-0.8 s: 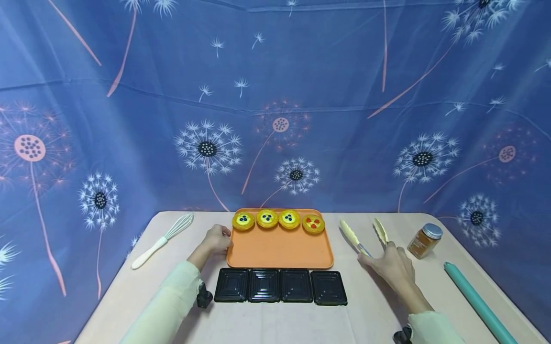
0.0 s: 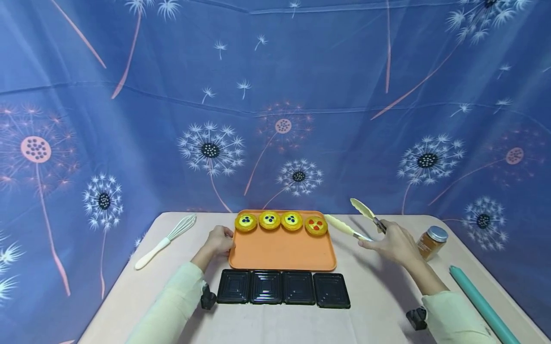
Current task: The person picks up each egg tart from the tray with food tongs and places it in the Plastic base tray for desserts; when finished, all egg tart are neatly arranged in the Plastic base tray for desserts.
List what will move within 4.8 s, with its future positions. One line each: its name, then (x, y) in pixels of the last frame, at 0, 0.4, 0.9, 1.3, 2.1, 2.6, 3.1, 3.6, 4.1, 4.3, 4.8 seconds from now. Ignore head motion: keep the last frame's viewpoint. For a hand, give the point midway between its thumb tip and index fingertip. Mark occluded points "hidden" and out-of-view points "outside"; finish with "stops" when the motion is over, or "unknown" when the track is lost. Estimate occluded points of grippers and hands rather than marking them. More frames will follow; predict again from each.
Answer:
metal food tongs with cream tips: (372, 230) (362, 231) (351, 231) (350, 228) (353, 225) (362, 233) (371, 249) (378, 263) (380, 278) (380, 283) (379, 285)
egg tart with red berries: (316, 226) (316, 226) (316, 226) (316, 226) (318, 223) (320, 231) (326, 249) (330, 262) (333, 280) (333, 284) (332, 285)
right hand: (374, 239) (363, 231) (351, 231) (349, 230) (354, 226) (361, 235) (369, 252) (375, 265) (379, 282) (377, 287) (376, 289)

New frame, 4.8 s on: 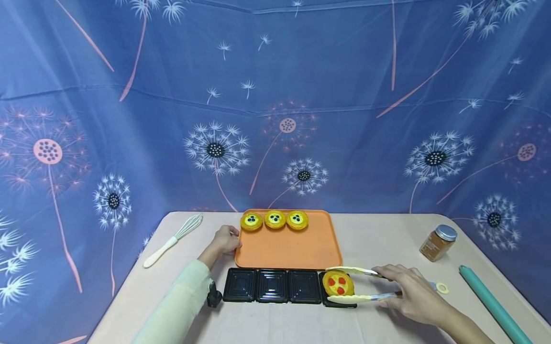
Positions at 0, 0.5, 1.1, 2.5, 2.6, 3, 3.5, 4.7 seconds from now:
metal food tongs with cream tips: (386, 285) (385, 287) (383, 263) (338, 223) (337, 224) (332, 222) (330, 223) (337, 218)
right hand: (383, 289) (382, 289) (381, 262) (340, 223) (338, 224) (334, 223) (331, 222) (337, 219)

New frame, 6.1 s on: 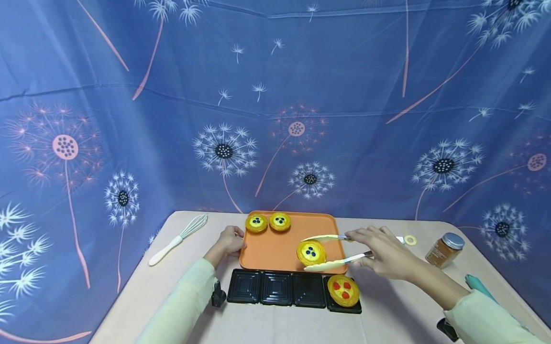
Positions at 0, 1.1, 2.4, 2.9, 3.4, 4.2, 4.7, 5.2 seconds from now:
metal food tongs with cream tips: (356, 247) (353, 272) (353, 270) (350, 250) (338, 227) (316, 220) (313, 222) (312, 222)
egg tart with blueberries: (311, 253) (308, 283) stops
right hand: (355, 252) (350, 279) (351, 273) (349, 252) (337, 228) (317, 222) (314, 223) (313, 224)

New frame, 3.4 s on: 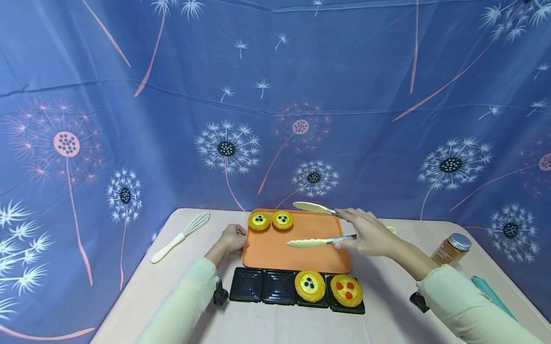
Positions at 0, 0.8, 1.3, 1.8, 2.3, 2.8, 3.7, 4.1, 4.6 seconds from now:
metal food tongs with cream tips: (342, 226) (320, 219) (316, 222) (315, 221) (315, 221) (318, 218) (325, 235) (324, 245) (320, 260)
egg tart with blueberries: (282, 220) (282, 220) (282, 220) (282, 219) (282, 219) (284, 217) (283, 239) (279, 250) (277, 269)
right hand: (341, 228) (320, 221) (317, 222) (316, 223) (315, 222) (319, 219) (324, 239) (323, 249) (320, 265)

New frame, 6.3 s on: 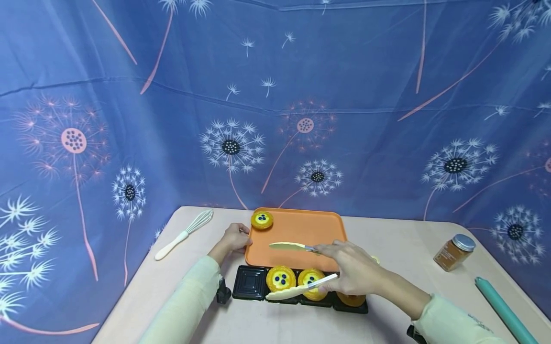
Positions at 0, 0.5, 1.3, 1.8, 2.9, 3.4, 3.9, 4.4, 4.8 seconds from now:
metal food tongs with cream tips: (321, 266) (318, 232) (299, 216) (294, 221) (296, 216) (303, 219) (306, 222) (300, 242) (296, 252)
egg tart with blueberries: (262, 220) (262, 220) (262, 220) (262, 220) (264, 213) (268, 215) (267, 221) (256, 244) (251, 257)
right hand: (319, 270) (319, 235) (300, 218) (294, 224) (296, 218) (304, 220) (306, 226) (300, 246) (295, 257)

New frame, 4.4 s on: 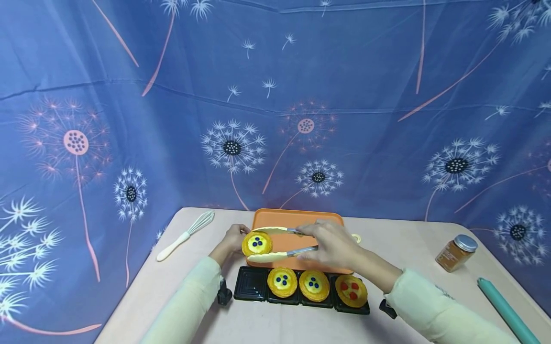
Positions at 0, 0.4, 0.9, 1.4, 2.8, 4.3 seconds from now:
metal food tongs with cream tips: (300, 242) (296, 252) (295, 269) (294, 271) (324, 258) (415, 269)
egg tart with blueberries: (257, 245) (252, 257) (251, 276) stops
right hand: (301, 246) (295, 257) (293, 274) (292, 277) (326, 262) (420, 278)

